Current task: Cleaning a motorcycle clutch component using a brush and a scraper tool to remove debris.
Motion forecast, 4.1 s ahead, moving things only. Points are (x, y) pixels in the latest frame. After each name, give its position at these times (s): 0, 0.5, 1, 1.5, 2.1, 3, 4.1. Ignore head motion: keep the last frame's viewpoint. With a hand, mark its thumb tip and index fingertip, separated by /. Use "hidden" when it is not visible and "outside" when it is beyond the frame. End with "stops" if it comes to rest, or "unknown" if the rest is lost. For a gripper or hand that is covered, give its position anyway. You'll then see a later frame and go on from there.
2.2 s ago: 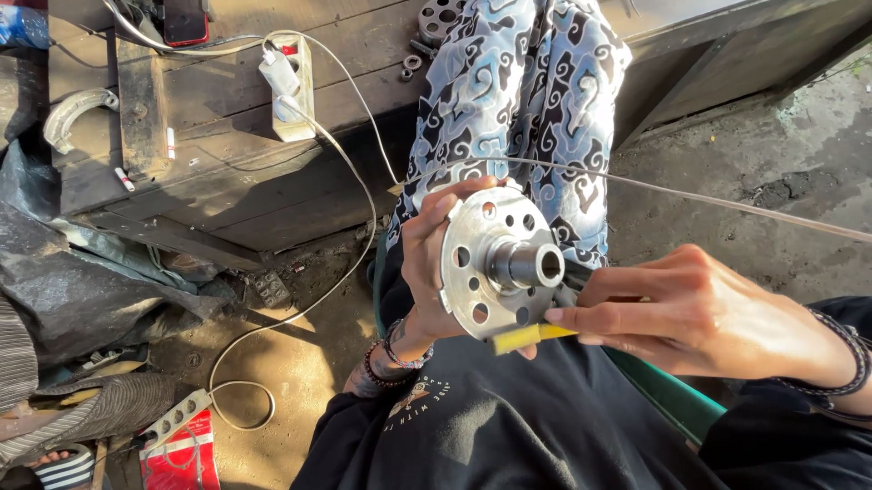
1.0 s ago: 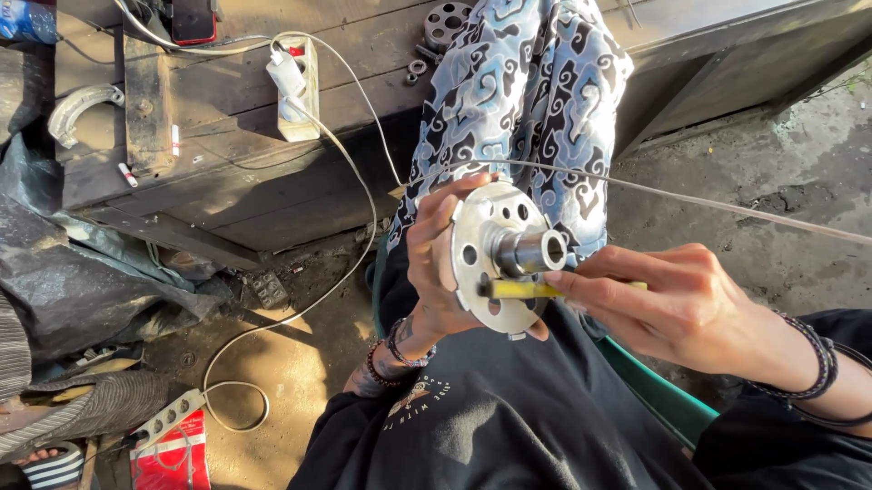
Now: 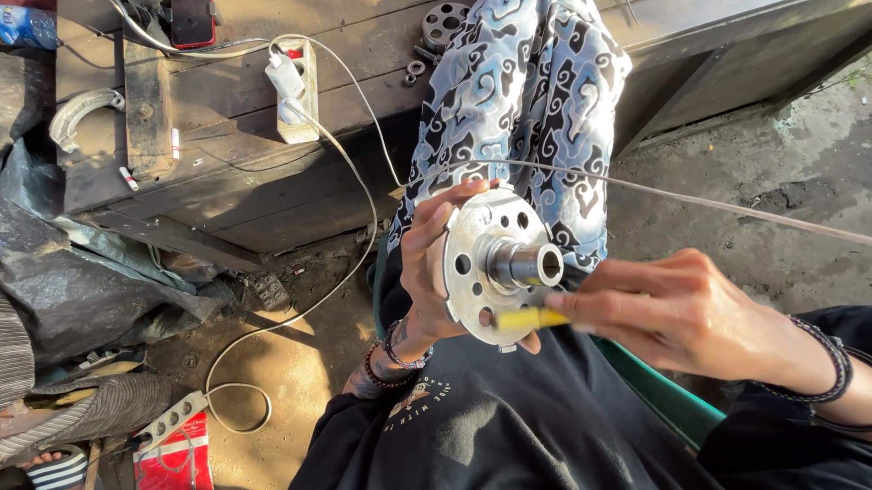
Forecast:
perforated metal clutch disc with shaft: (500, 265) (497, 267) (495, 265) (497, 268) (477, 263) (483, 263) (472, 261)
yellow-handled wire brush: (552, 317) (551, 337) (550, 298) (555, 310) (587, 264) (571, 297) (557, 301)
left hand: (544, 336)/(456, 215) (531, 345)/(454, 207) (530, 351)/(452, 202) (538, 340)/(453, 210) (504, 350)/(441, 186) (501, 349)/(445, 184) (513, 339)/(424, 198)
right hand: (588, 323)/(557, 308) (581, 334)/(549, 314) (588, 316)/(559, 297) (590, 327)/(563, 298) (633, 261)/(601, 239) (612, 294)/(588, 261) (604, 318)/(581, 294)

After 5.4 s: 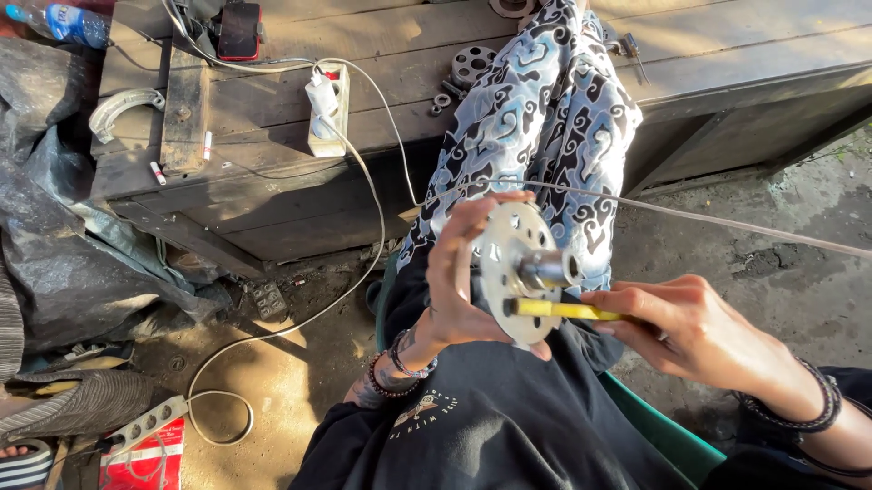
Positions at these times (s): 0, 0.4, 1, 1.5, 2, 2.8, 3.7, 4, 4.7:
perforated metal clutch disc with shaft: (520, 272) (510, 264) (514, 271) (516, 279) (515, 284) (508, 294) (526, 341) (540, 377) (450, 203)
yellow-handled wire brush: (575, 310) (579, 308) (591, 332) (583, 318) (589, 318) (590, 341) (596, 362) (625, 342) (539, 350)
left hand: (545, 347)/(492, 207) (538, 342)/(480, 200) (540, 356)/(479, 206) (535, 365)/(484, 211) (528, 372)/(483, 215) (518, 381)/(482, 218) (521, 423)/(509, 258) (531, 452)/(526, 303) (451, 288)/(429, 127)
right hand: (612, 335)/(594, 306) (621, 331)/(598, 304) (624, 349)/(602, 318) (621, 334)/(609, 319) (628, 336)/(615, 323) (624, 345)/(612, 329) (608, 373)/(606, 358) (619, 366)/(605, 331) (567, 354)/(548, 329)

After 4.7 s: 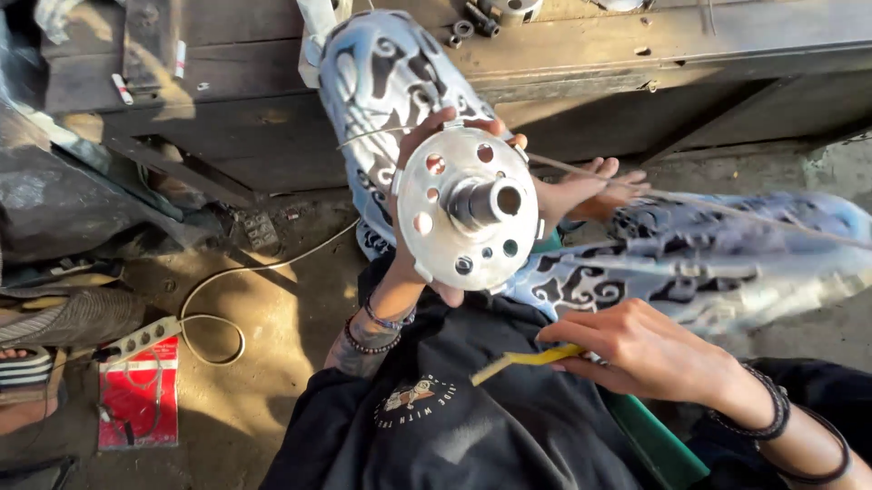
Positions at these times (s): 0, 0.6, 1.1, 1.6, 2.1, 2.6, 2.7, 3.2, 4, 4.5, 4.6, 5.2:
perforated metal clutch disc with shaft: (467, 208) (470, 76) (490, 129) (564, 121) (487, 16) (494, 10) (493, 13) (498, 30) (492, 25) stops
yellow-handled wire brush: (538, 358) (530, 69) (538, 126) (604, 79) outside outside (493, 1) (497, 19) (492, 12) (491, 6) stops
left hand: (457, 302)/(454, 114) (489, 120)/(450, 9) (474, 157)/(476, 53) (337, 4)/(380, 3) outside outside outside (275, 2)/outside (254, 7)/outside outside outside outside
right hand: (566, 366)/(551, 339) (506, 127)/(519, 70) (493, 168)/(496, 146) (576, 115)/(580, 103) (486, 11)/(500, 10) (483, 8)/(498, 6) (483, 8)/(497, 6) (482, 29)/(500, 19) (483, 22)/(500, 15) (483, 14)/(498, 10) stops

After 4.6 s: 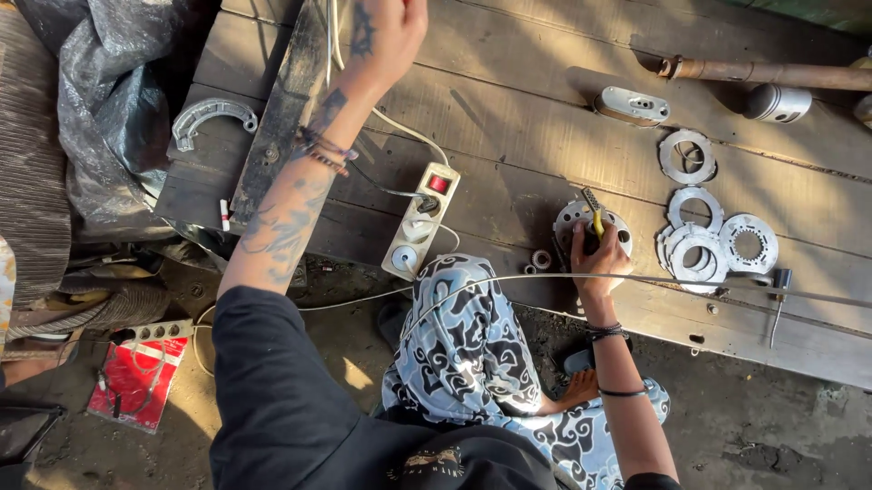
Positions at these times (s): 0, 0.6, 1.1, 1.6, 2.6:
yellow-handled wire brush: (597, 219) (594, 213) (589, 210) (584, 207) (589, 202)
red-cased phone in a strap mount: (392, 23) (110, 161) (227, 150) (312, 158) (325, 187)
left hand: outside/(414, 11) (164, 267)/(72, 186) (251, 195)/(223, 135) (301, 199)/(302, 149) (324, 222)/(284, 179)

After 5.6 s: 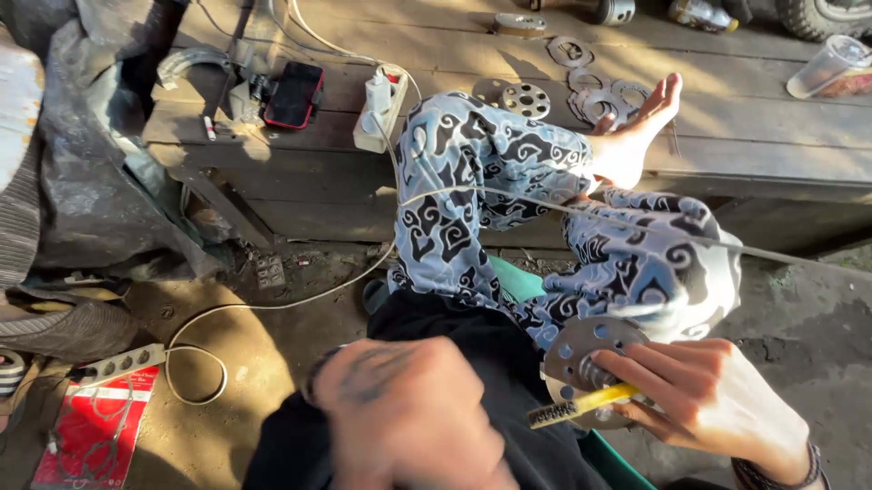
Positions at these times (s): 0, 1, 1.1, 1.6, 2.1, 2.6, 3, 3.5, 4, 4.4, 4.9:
perforated metal clutch disc with shaft: (595, 367) (543, 342) (520, 329) (482, 338) (509, 291) (550, 256) (539, 264) (550, 259) (570, 271) (565, 271) (567, 282)
yellow-handled wire brush: (593, 400) (552, 424) (542, 416) (537, 419) (529, 369) (715, 324) (593, 320) (591, 348) (607, 326) (586, 343) (586, 339)
left hand: outside (492, 402)/(621, 315) (489, 390)/(599, 301) (442, 402)/(524, 283) (470, 348)/(532, 228) (509, 333)/(563, 180) (507, 348)/(550, 182) (507, 278)/(546, 173) (570, 368)/(572, 187) (573, 355)/(575, 188) (565, 379)/(578, 195)
right hand: (622, 397)/(607, 350) (567, 377)/(548, 363) (545, 381)/(525, 372) (586, 401)/(567, 391) (587, 385)/(556, 351) (744, 339)/(737, 313) (647, 363)/(612, 311) (663, 390)/(609, 337) (669, 363)/(619, 328) (647, 368)/(613, 327) (645, 379)/(605, 334)

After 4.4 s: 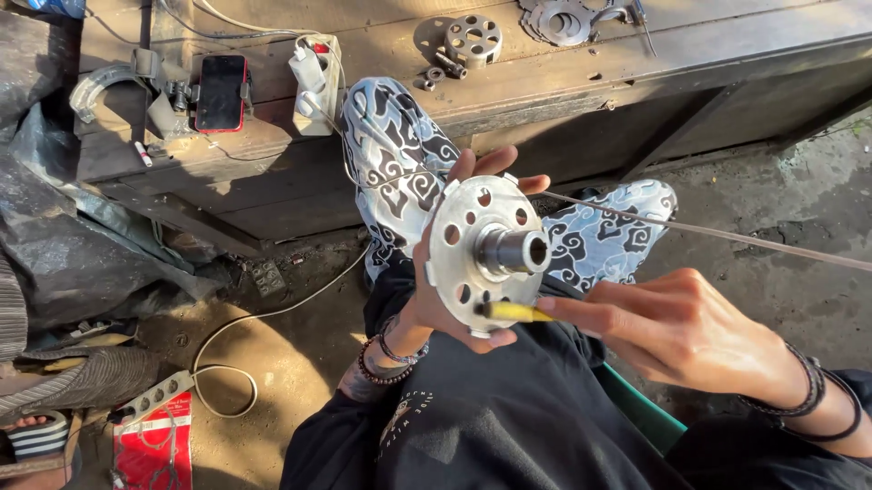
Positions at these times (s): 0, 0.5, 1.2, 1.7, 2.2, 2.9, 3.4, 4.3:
perforated metal clutch disc with shaft: (486, 253) (488, 267) (481, 272) (509, 261) (516, 276) (470, 233) (519, 264) (486, 268)
yellow-handled wire brush: (537, 314) (535, 311) (518, 314) (528, 290) (527, 301) (659, 262) (584, 289) (621, 292)
left hand: (516, 338)/(474, 161) (509, 367)/(476, 169) (450, 241)/(479, 171) (535, 361)/(486, 171) (545, 371)/(493, 188) (470, 326)/(461, 138) (510, 357)/(487, 167) (467, 372)/(457, 174)
right hand: (605, 326)/(558, 295) (604, 339)/(550, 305) (589, 326)/(534, 308) (584, 314)/(545, 294) (596, 328)/(552, 307) (666, 273)/(675, 253) (641, 298)/(611, 266) (658, 286)/(625, 256)

